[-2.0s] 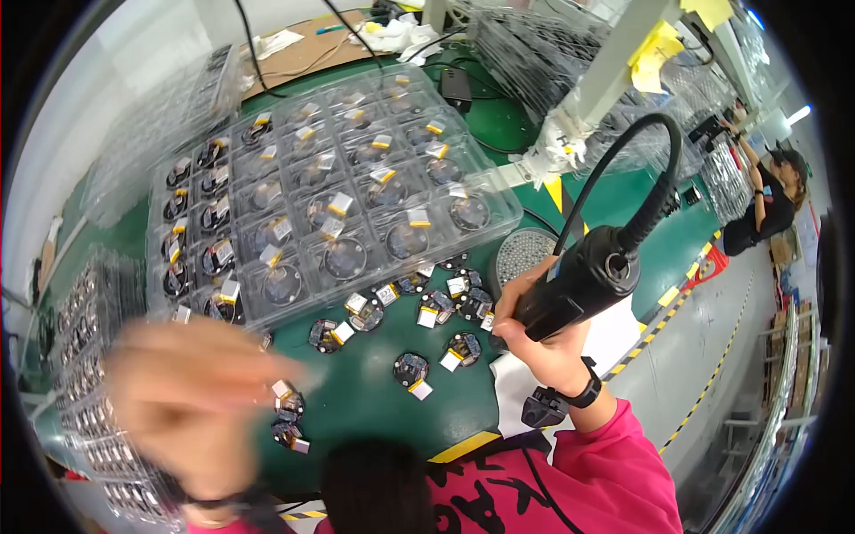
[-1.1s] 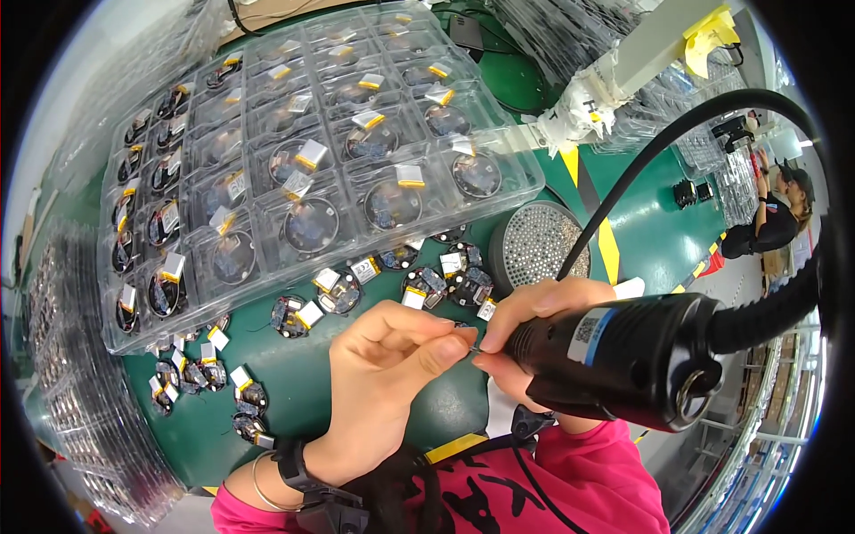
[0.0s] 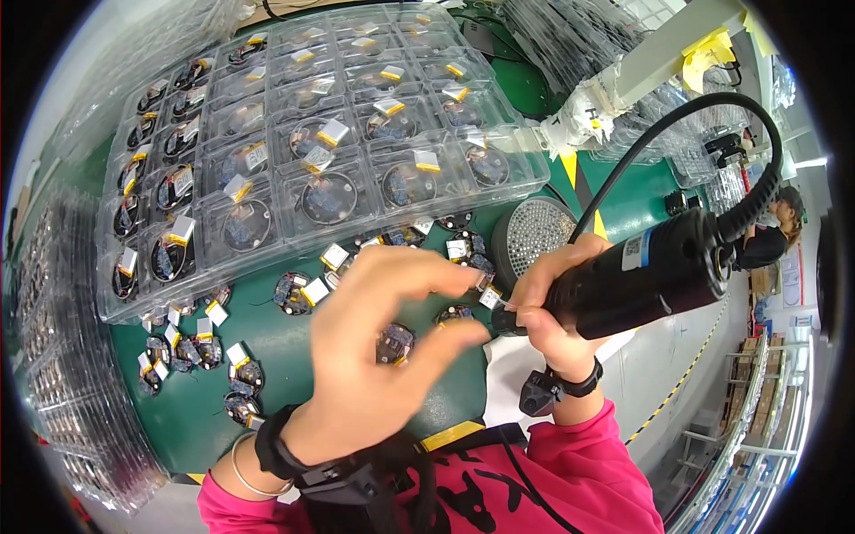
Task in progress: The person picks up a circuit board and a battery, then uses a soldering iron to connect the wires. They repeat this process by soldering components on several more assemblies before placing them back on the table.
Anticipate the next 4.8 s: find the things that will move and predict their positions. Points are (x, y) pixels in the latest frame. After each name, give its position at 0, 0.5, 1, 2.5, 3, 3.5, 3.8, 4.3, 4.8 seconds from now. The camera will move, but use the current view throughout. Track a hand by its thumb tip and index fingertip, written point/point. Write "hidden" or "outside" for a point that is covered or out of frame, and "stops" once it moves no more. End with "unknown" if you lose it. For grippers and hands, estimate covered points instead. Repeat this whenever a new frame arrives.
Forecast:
black corded electric screwdriver: (631, 280) (630, 287) (634, 308) (638, 299) (637, 300) (638, 318) (640, 302) (639, 314) (639, 312)
left hand: (475, 326)/(460, 287) (464, 322)/(479, 306) (462, 331)/(478, 321) (470, 326)/(492, 305) (461, 340)/(473, 333) (486, 347)/(480, 328) (466, 347)/(479, 341) (471, 384)/(478, 362) (485, 363)/(471, 344)
right hand: (501, 331)/(561, 254) (493, 344)/(550, 263) (490, 349)/(547, 277) (504, 344)/(569, 270) (500, 355)/(561, 278) (500, 364)/(562, 284) (511, 351)/(570, 274) (505, 353)/(567, 279) unknown

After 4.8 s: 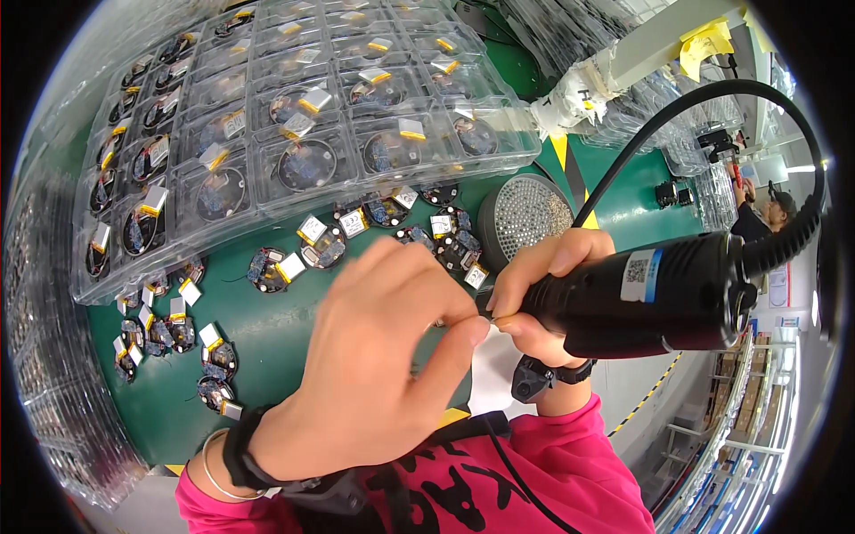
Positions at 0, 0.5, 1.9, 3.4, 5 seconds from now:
black corded electric screwdriver: (638, 291) (637, 288) (639, 308) (631, 252) (605, 240)
left hand: (471, 345)/(456, 324) (471, 331)/(484, 322) (469, 305)/(457, 337) (435, 308)/(442, 300) (432, 318)/(441, 313)

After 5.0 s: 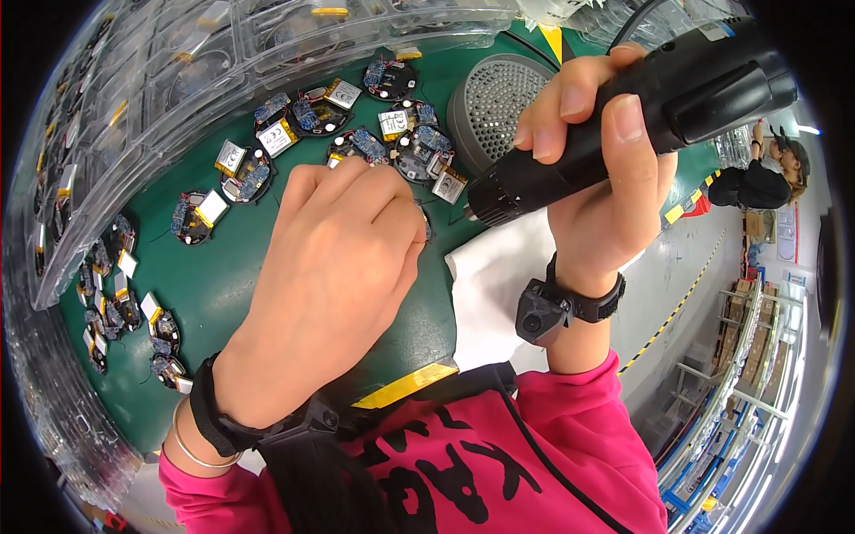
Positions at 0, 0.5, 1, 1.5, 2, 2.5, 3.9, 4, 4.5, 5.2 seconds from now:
black corded electric screwdriver: (635, 123) (634, 125) (631, 127) (632, 126) (622, 127) (628, 131) (702, 132) (701, 131) (701, 141) (705, 158)
round circuit board with battery: (422, 224) (426, 225) (425, 225) hidden hidden hidden (425, 203) (424, 203) (422, 211) hidden
left hand: (399, 246)/(405, 239) (405, 237)/(405, 237) (400, 245)/(407, 236) (406, 240)/(406, 240) (404, 244)/(410, 235) (409, 257)/(417, 243) (417, 252)/(414, 246) (416, 251)/(414, 245) stops
right hand: (645, 118)/(614, 40) (644, 120)/(616, 39) (647, 122)/(617, 42) (648, 117)/(618, 39) (651, 116)/(615, 40) (713, 163)/(602, 26) (796, 195)/(673, 62) (796, 193)/(674, 62) (796, 203)/(677, 69) (814, 214)/(698, 85)

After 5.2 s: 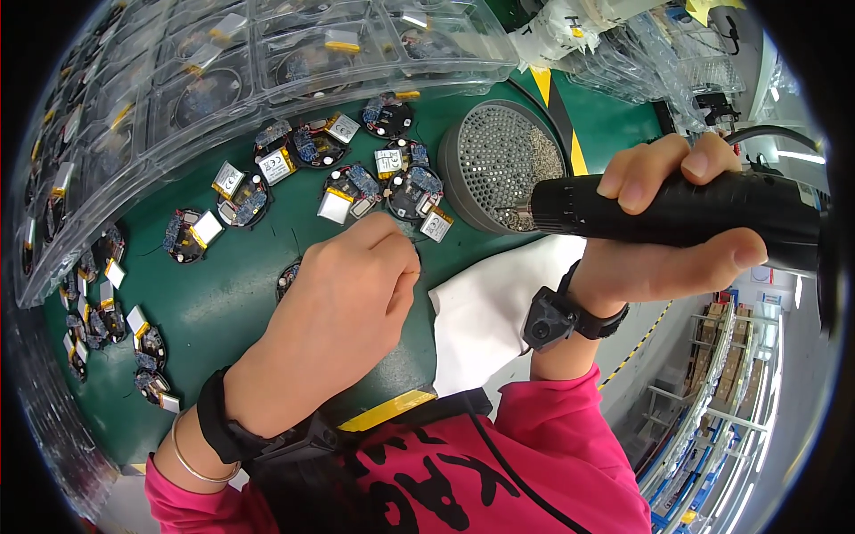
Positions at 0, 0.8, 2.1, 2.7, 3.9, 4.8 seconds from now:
black corded electric screwdriver: (675, 211) (618, 268) (644, 246) (705, 224) (693, 207) (660, 214)
round circuit board with battery: hidden hidden (395, 271) hidden (427, 272) (398, 268)
left hand: (400, 278)/(397, 280) (401, 274)/(402, 274) (408, 277)/(411, 259) (520, 212)/(522, 201) outside (410, 304)/(411, 275)
right hand: (774, 259)/(677, 141) (670, 449)/(609, 223) (739, 352)/(697, 196) (777, 278)/(735, 198) (752, 232)/(737, 190) (740, 256)/(722, 151)

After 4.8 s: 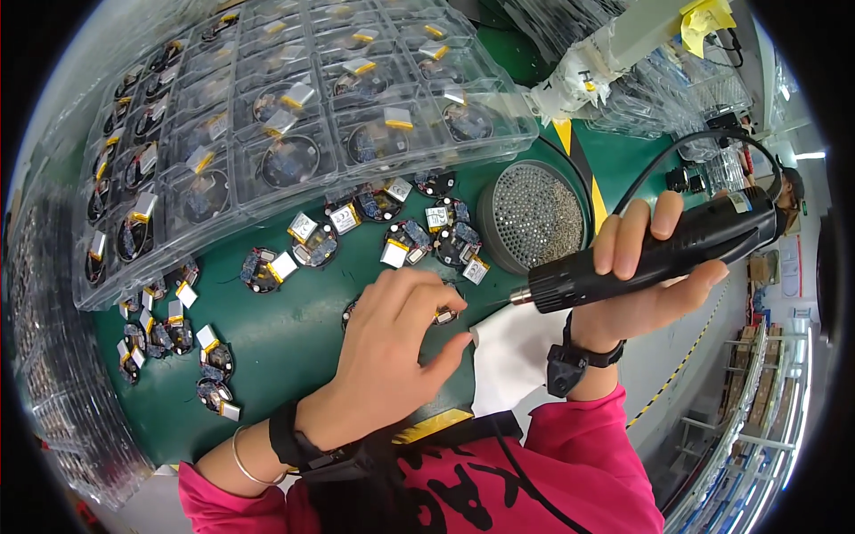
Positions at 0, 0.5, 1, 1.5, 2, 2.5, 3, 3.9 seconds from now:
black corded electric screwdriver: (655, 251) (683, 260) (668, 249) (661, 234) (650, 303) (632, 297) (629, 275) (604, 270)
left hand: (452, 335)/(454, 311) (432, 331)/(446, 304) (431, 328)/(444, 306) (438, 328)/(453, 299) (439, 326)/(453, 300) (459, 323)/(469, 288) (457, 311)/(465, 286) (454, 298)/(457, 291)
right hand: (728, 279)/(707, 188) (746, 313)/(692, 229) (715, 276)/(658, 195) (716, 282)/(694, 140) (720, 408)/(724, 239) (715, 398)/(690, 216) (725, 362)/(668, 195) (692, 370)/(623, 173)

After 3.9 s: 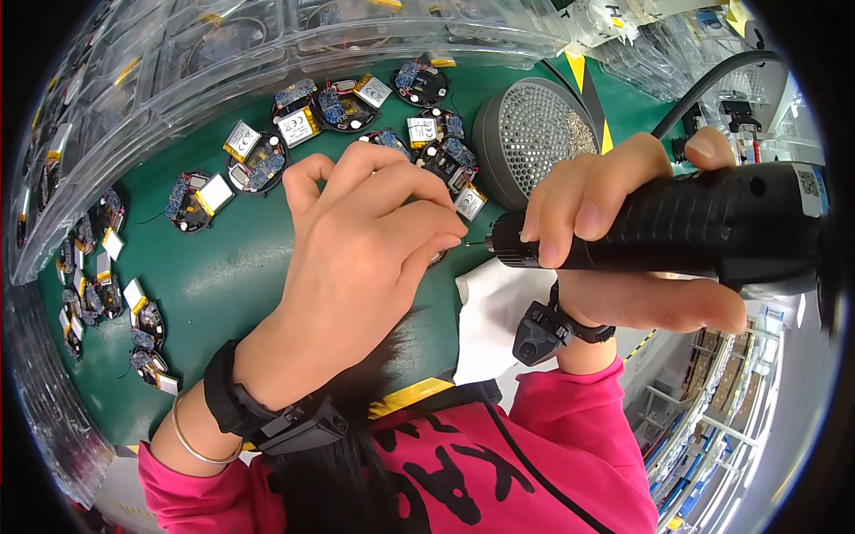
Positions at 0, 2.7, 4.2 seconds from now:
left hand: (441, 238)/(445, 229) (436, 243)/(444, 235) (427, 259)/(436, 238)

